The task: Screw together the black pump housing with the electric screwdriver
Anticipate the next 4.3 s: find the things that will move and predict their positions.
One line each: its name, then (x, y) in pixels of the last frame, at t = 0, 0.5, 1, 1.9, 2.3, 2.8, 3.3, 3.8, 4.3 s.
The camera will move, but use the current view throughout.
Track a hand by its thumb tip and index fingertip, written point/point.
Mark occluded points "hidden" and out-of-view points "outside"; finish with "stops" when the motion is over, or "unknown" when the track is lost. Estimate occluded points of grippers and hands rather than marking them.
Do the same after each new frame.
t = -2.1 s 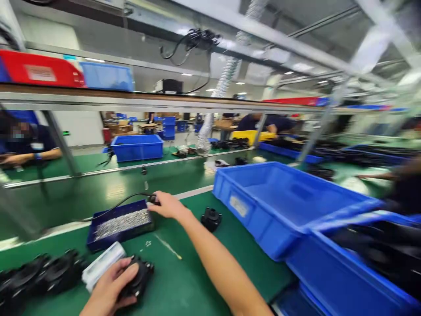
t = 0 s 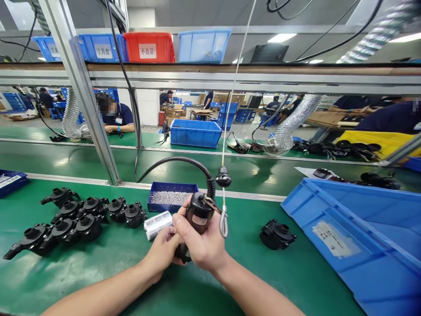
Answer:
black electric screwdriver: (196, 221) (211, 209) (200, 212) (199, 207) (198, 206) (192, 207) (202, 211) (197, 206) (204, 210)
right hand: (175, 214)/(181, 215) (195, 195)/(202, 192) (181, 211)/(188, 205) (179, 200)/(188, 197) (204, 200)/(187, 192) (209, 199)/(182, 188) (185, 205)/(191, 203) (213, 196)/(183, 188) (182, 210)/(188, 206)

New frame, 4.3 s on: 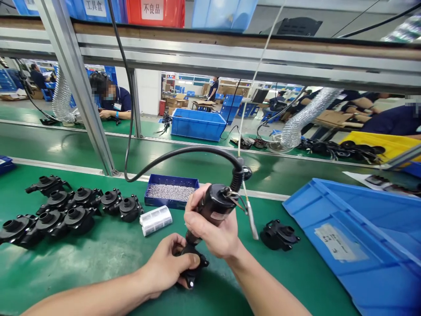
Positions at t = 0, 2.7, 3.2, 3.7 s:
black electric screwdriver: (210, 212) (206, 226) (211, 204) (197, 204)
black pump housing: (190, 264) hidden (186, 257) (187, 256)
right hand: (185, 210)/(191, 205) (199, 219)/(191, 199) (235, 205)/(201, 182) (178, 198)/(183, 192)

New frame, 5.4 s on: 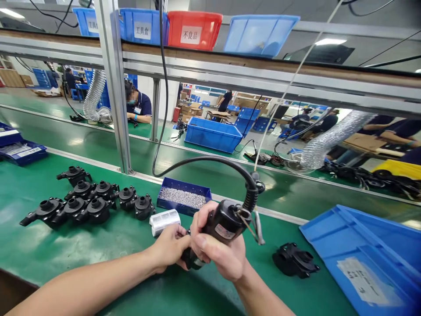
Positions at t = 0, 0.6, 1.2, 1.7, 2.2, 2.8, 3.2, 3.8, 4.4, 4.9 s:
black electric screwdriver: (216, 230) (216, 234) (241, 218) (217, 210) (220, 214) (235, 204) (233, 205) (218, 199) stops
black pump housing: (188, 255) (191, 256) (194, 257) (195, 261) (196, 263) (198, 259) (199, 256) (204, 266) stops
right hand: (195, 231)/(200, 225) (196, 228)/(200, 228) (221, 202)/(226, 200) (204, 215)/(204, 204) (203, 203)/(209, 206) (221, 187)/(224, 186) (228, 187)/(232, 187) (206, 226)/(200, 226) (207, 235)/(203, 234) (208, 232)/(205, 235)

